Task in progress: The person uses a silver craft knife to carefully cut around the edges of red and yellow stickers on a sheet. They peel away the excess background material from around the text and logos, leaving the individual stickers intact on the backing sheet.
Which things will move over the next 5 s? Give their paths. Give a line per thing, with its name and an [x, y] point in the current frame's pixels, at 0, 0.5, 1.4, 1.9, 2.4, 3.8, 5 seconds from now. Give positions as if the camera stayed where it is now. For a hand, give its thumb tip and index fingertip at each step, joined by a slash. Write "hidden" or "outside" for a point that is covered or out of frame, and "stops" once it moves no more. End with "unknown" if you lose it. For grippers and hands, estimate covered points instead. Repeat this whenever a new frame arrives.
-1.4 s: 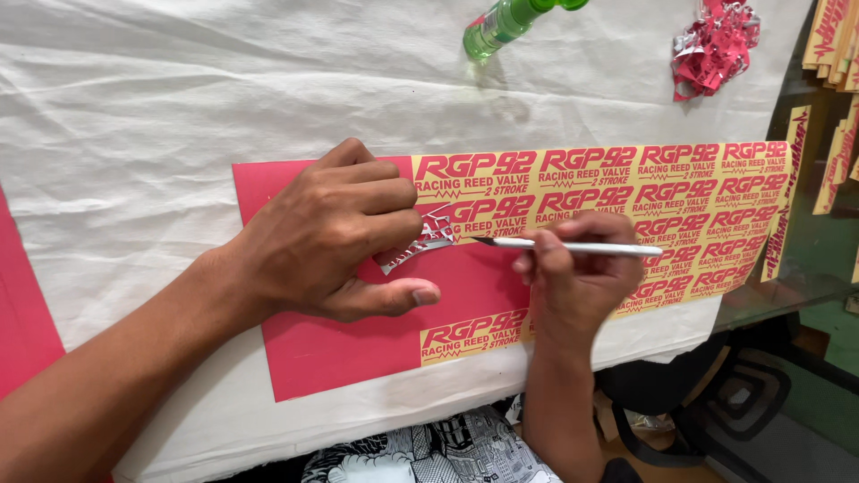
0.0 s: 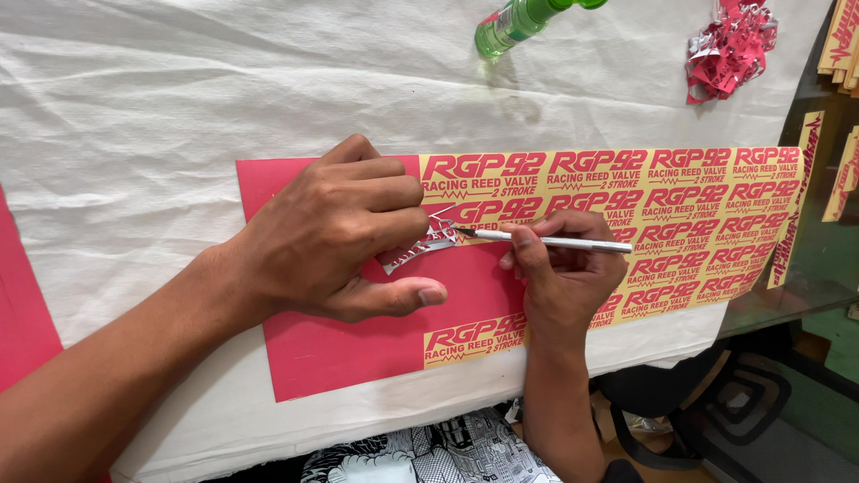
red and silver excess vinyl strip: [423, 241] [422, 240] [419, 239] [419, 236] [426, 228] [399, 231] [389, 225]
left hand: [449, 293]/[380, 250] [449, 293]/[380, 250] [439, 278]/[379, 247] [434, 274]/[376, 244] [422, 248]/[362, 240] [380, 204]/[334, 220] [358, 180]/[325, 208]

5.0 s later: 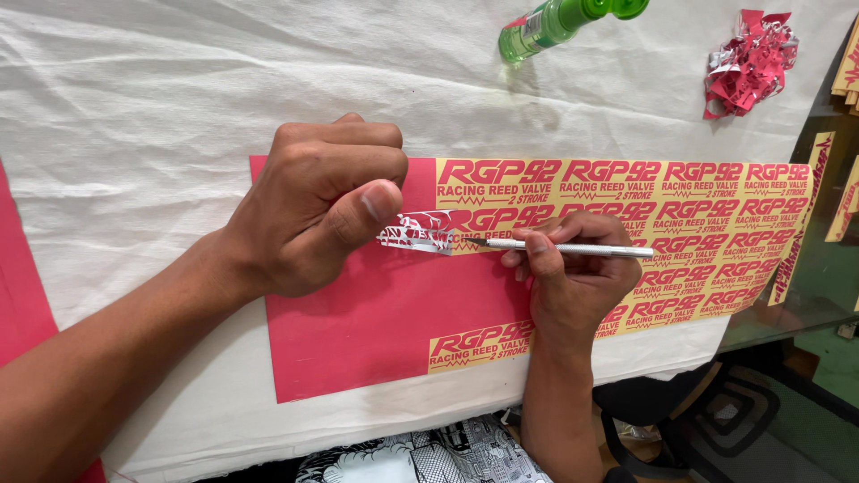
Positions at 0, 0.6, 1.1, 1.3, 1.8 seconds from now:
left hand: [390, 186]/[349, 211] [377, 180]/[336, 211] [372, 171]/[332, 204] [369, 171]/[330, 204] [383, 184]/[340, 210]

